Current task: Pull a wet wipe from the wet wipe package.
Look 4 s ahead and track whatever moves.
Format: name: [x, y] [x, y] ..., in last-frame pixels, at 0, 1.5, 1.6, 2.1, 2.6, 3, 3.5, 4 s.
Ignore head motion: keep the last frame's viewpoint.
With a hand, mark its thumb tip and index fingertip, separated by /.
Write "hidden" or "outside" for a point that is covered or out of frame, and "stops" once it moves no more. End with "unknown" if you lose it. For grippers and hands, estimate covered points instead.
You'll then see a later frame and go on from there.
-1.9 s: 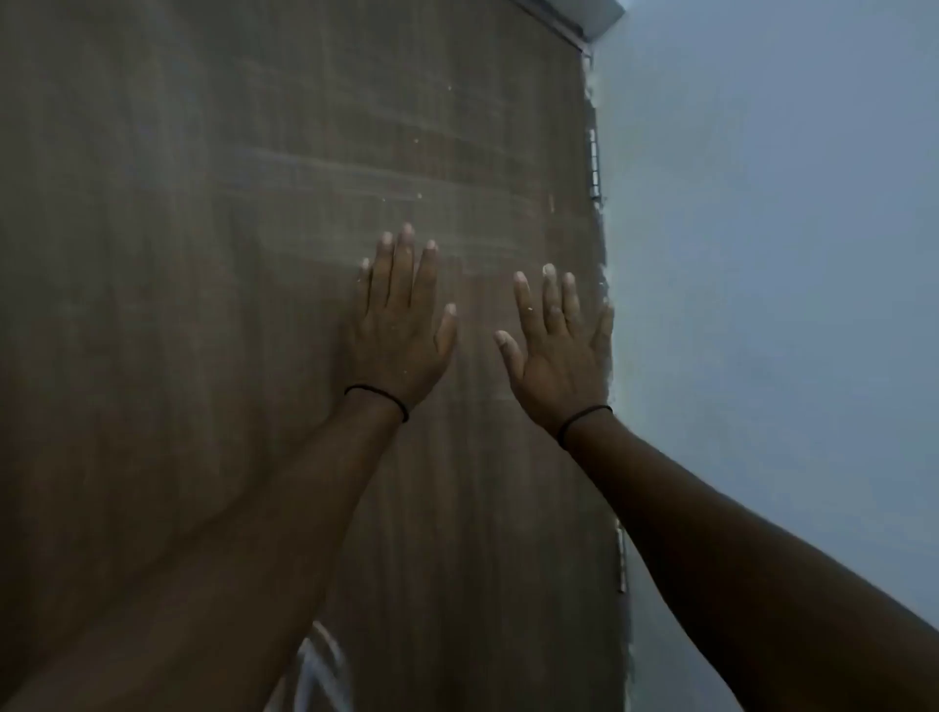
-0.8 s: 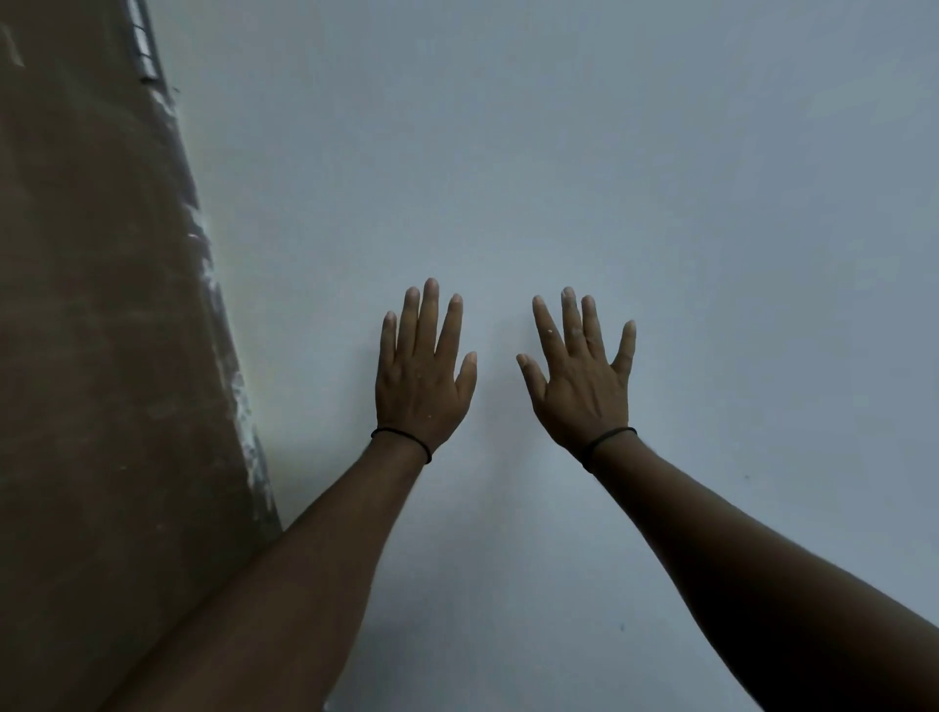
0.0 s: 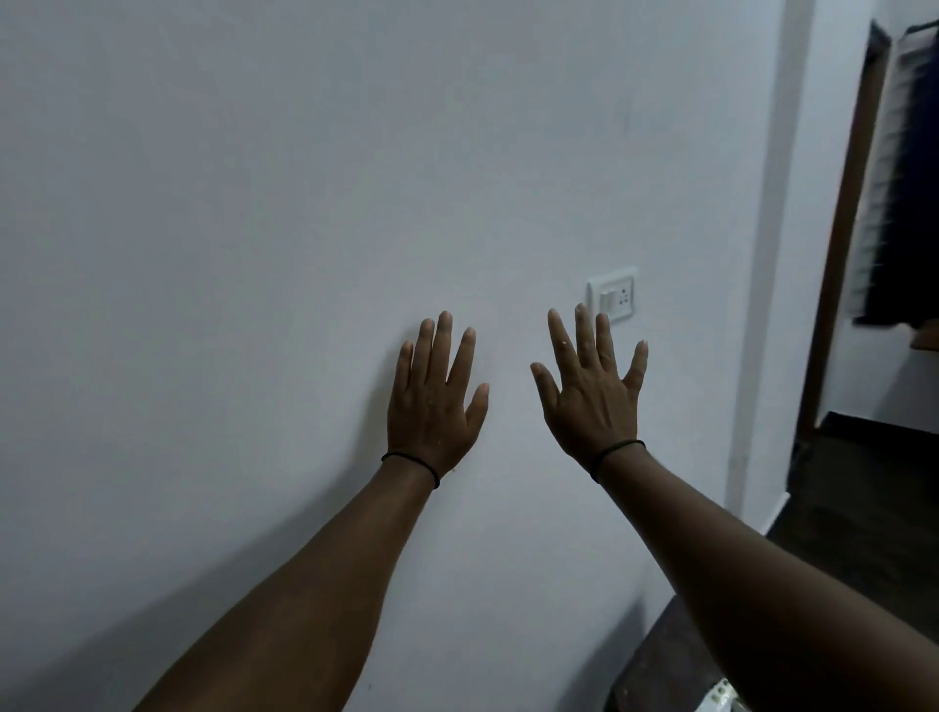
light green wet wipe: hidden hidden hidden hidden hidden hidden [729, 691] [711, 678]
white and green wet wipe package: [719, 699] [719, 699] [719, 699] [719, 699] [719, 699] [741, 700] [736, 694] [716, 675]
left hand: [479, 383]/[462, 330] [690, 640]/[683, 595] [696, 657]/[692, 613] outside/[728, 705] outside/[723, 708] outside/[720, 701] outside/[713, 695] outside/[696, 678]
right hand: [541, 364]/[558, 314] [739, 641]/[749, 630] [746, 665]/[751, 662] [746, 708]/[747, 710] [733, 706]/[742, 705] [731, 705]/[740, 701] [735, 697]/[742, 705] [718, 685]/[723, 683]

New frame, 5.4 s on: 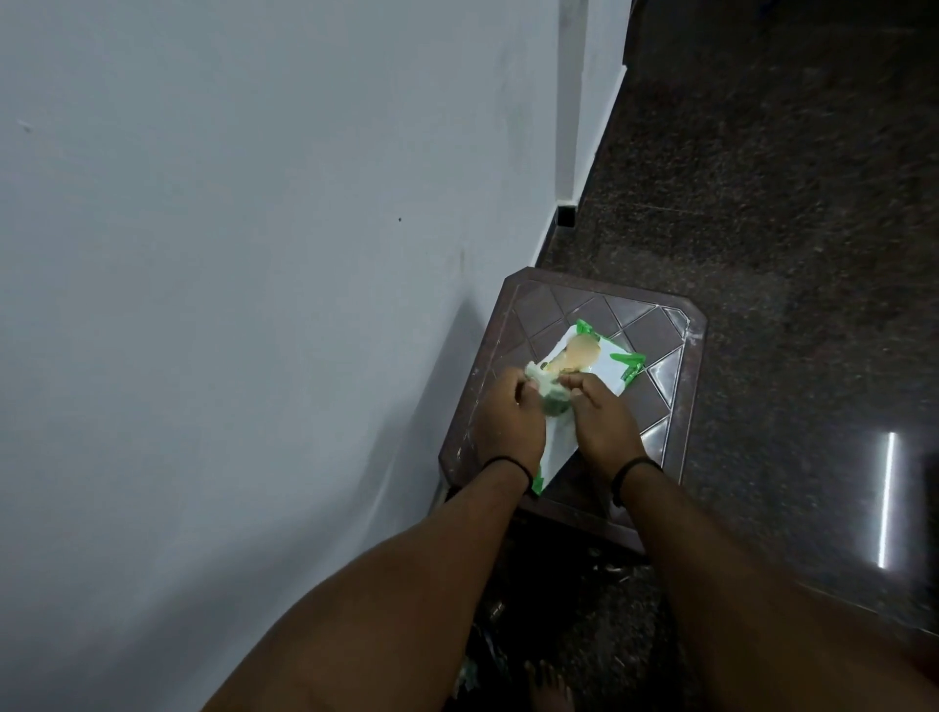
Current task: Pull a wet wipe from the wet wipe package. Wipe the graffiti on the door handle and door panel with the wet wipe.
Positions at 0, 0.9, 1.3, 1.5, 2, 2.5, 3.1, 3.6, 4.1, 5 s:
light green wet wipe: [547, 386] [536, 376] [543, 374] [572, 376] [594, 358] [549, 337] [203, 101] hidden hidden hidden
white and green wet wipe package: [569, 401] [568, 410] [563, 419] [563, 419] [563, 419] [563, 419] [563, 419] [563, 419] hidden hidden
left hand: [526, 381]/[531, 386] [504, 351]/[515, 351] [510, 348]/[540, 345] [535, 362]/[554, 353] [566, 394]/[560, 409] [534, 336]/[552, 317] [184, 147]/[210, 118] unknown
right hand: [572, 394]/[555, 384] [576, 396]/[564, 383] [555, 375]/[555, 379] [596, 361]/[589, 366] [626, 330]/[620, 327] [552, 337]/[545, 322] [208, 201]/[113, 62] unknown

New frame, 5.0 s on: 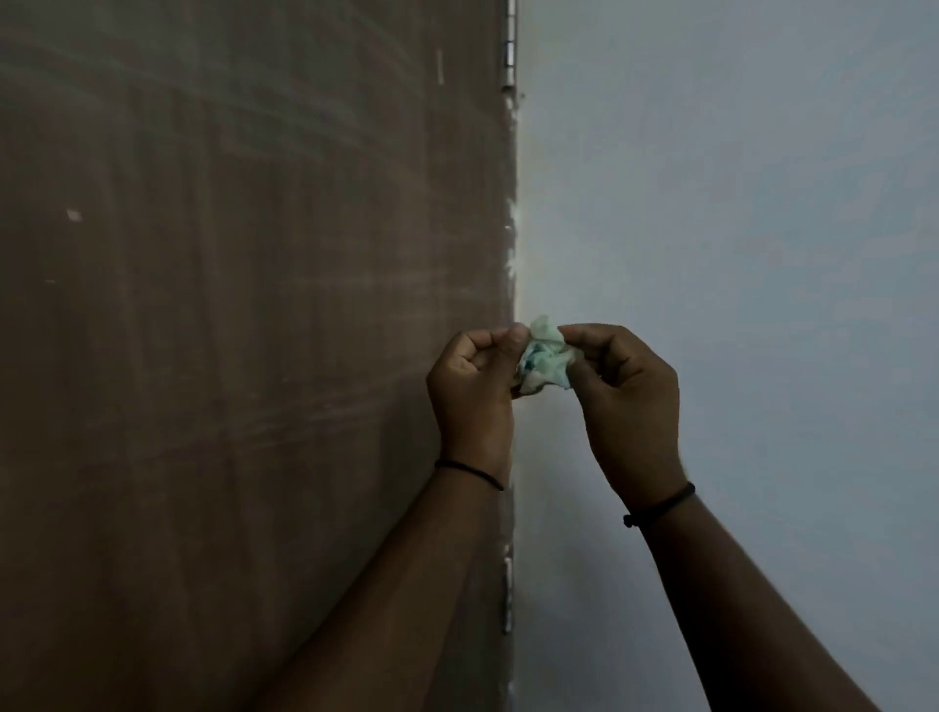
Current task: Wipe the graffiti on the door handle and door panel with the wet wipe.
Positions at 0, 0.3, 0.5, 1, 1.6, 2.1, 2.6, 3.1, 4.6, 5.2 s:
light green wet wipe: [544, 357] [415, 344] [376, 334] [294, 335] outside hidden hidden hidden hidden hidden
left hand: [519, 332]/[514, 337] [382, 312]/[377, 316] [334, 300]/[330, 303] [249, 309]/[245, 301] outside unknown
right hand: [573, 360]/[561, 338] [430, 348]/[424, 320] [387, 339]/[374, 299] [294, 333]/[313, 290] outside unknown

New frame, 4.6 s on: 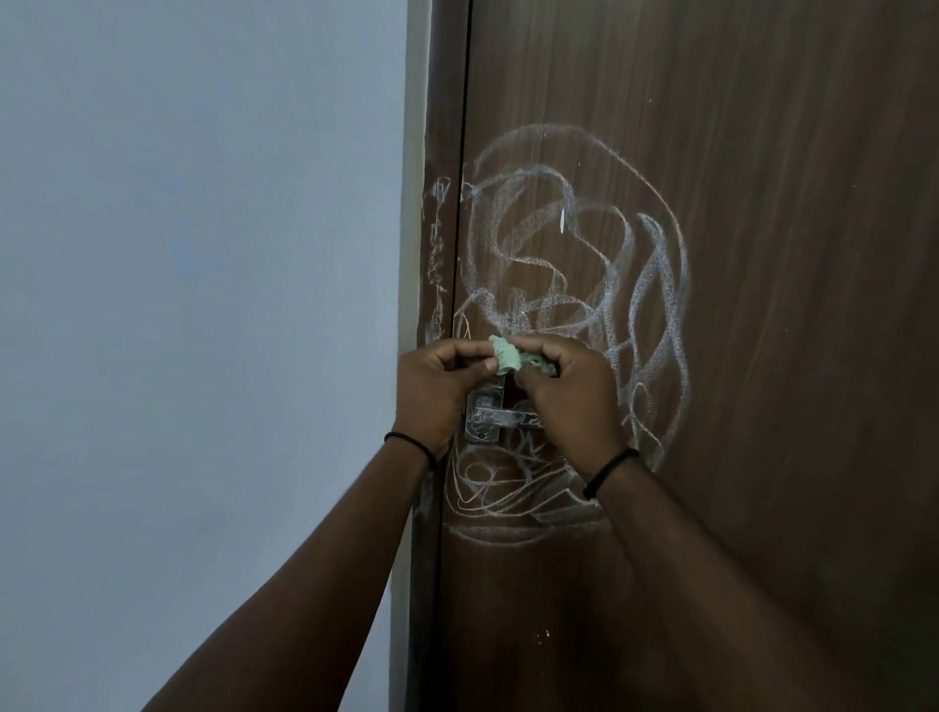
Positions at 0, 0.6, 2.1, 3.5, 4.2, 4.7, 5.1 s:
light green wet wipe: [515, 357] [469, 366] [503, 384] [507, 382] [505, 377] [488, 339] [471, 338]
left hand: [491, 367]/[492, 348] [436, 368]/[460, 348] [448, 369]/[460, 353] [455, 372]/[468, 357] [455, 373]/[466, 358] [462, 350]/[474, 338] [441, 339]/[454, 335]
right hand: [519, 364]/[511, 336] [483, 365]/[467, 368] [519, 377]/[517, 389] [516, 372]/[516, 378] [520, 360]/[523, 373] [522, 331]/[501, 323] [476, 351]/[485, 318]

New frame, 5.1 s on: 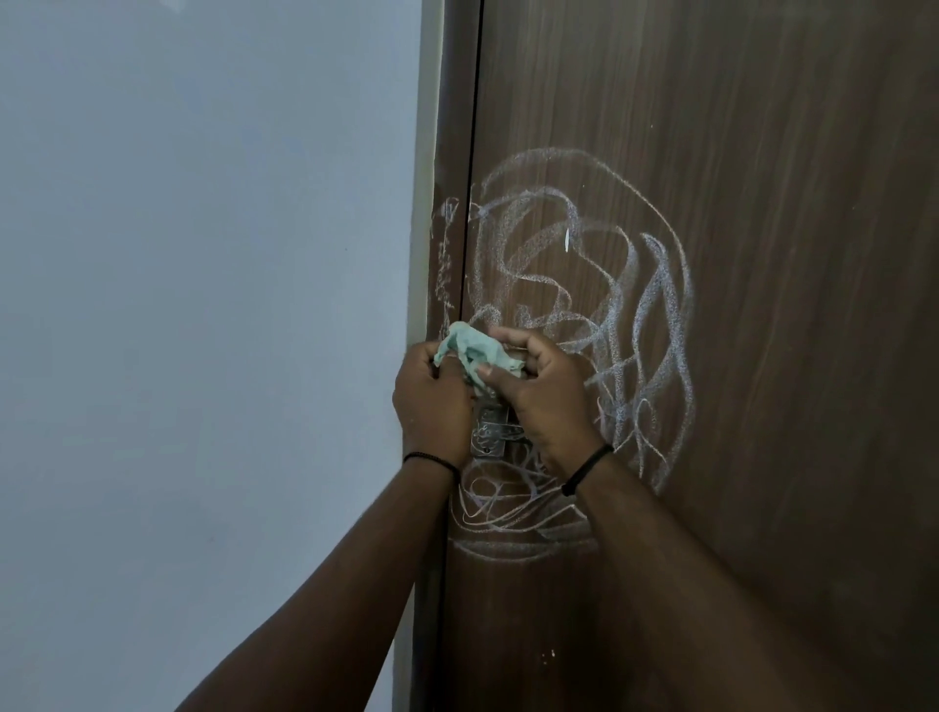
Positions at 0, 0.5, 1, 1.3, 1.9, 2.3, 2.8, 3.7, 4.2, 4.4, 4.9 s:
light green wet wipe: [477, 354] [492, 354] [506, 357] [504, 354] [478, 355] [480, 354] [471, 363] [468, 406] [466, 425] [466, 416] [473, 458]
left hand: [448, 354]/[460, 351] [454, 356]/[468, 348] [498, 358]/[507, 345] [498, 360]/[488, 334] [478, 353]/[465, 323] [470, 367]/[467, 359] [464, 377]/[468, 373] [459, 418]/[465, 414] [456, 428]/[463, 423] [458, 424]/[466, 419] [459, 456]/[459, 453]
right hand: [482, 366]/[490, 334] [526, 354]/[520, 339] [541, 347]/[520, 334] [525, 353]/[531, 335] [491, 365]/[483, 342] [532, 366]/[531, 364] [542, 374]/[540, 374] [553, 383]/[550, 383] [554, 375]/[553, 375] [561, 373]/[560, 373] [563, 390]/[560, 388]

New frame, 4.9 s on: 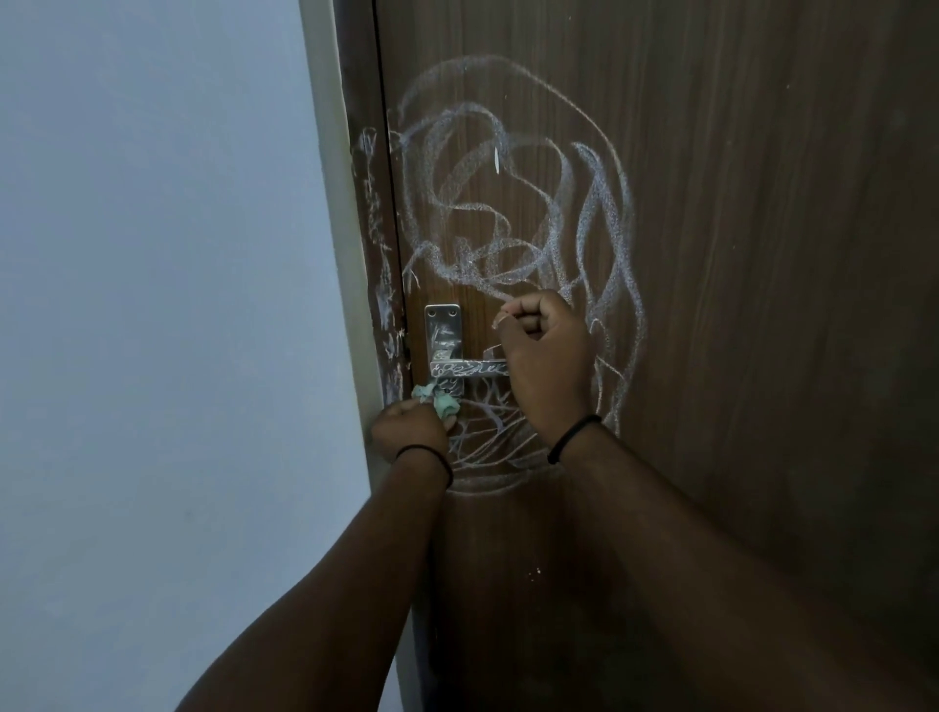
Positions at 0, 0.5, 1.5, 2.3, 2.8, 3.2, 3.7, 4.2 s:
light green wet wipe: [436, 401] [462, 404] [451, 406] [464, 390] [463, 401] [462, 402] [461, 398] [468, 407]
left hand: [421, 400]/[422, 397] [445, 416]/[439, 411] [427, 408]/[443, 410] [448, 405]/[458, 404] [451, 414]/[460, 409] [454, 417]/[457, 412] [458, 415]/[448, 388] [446, 408]/[457, 409]
right hand: [506, 317]/[502, 315] [514, 317]/[512, 314] [457, 421]/[457, 411] [477, 383]/[475, 387] [476, 388]/[473, 388] [475, 393]/[473, 389] [470, 403]/[466, 394] [459, 413]/[459, 380]

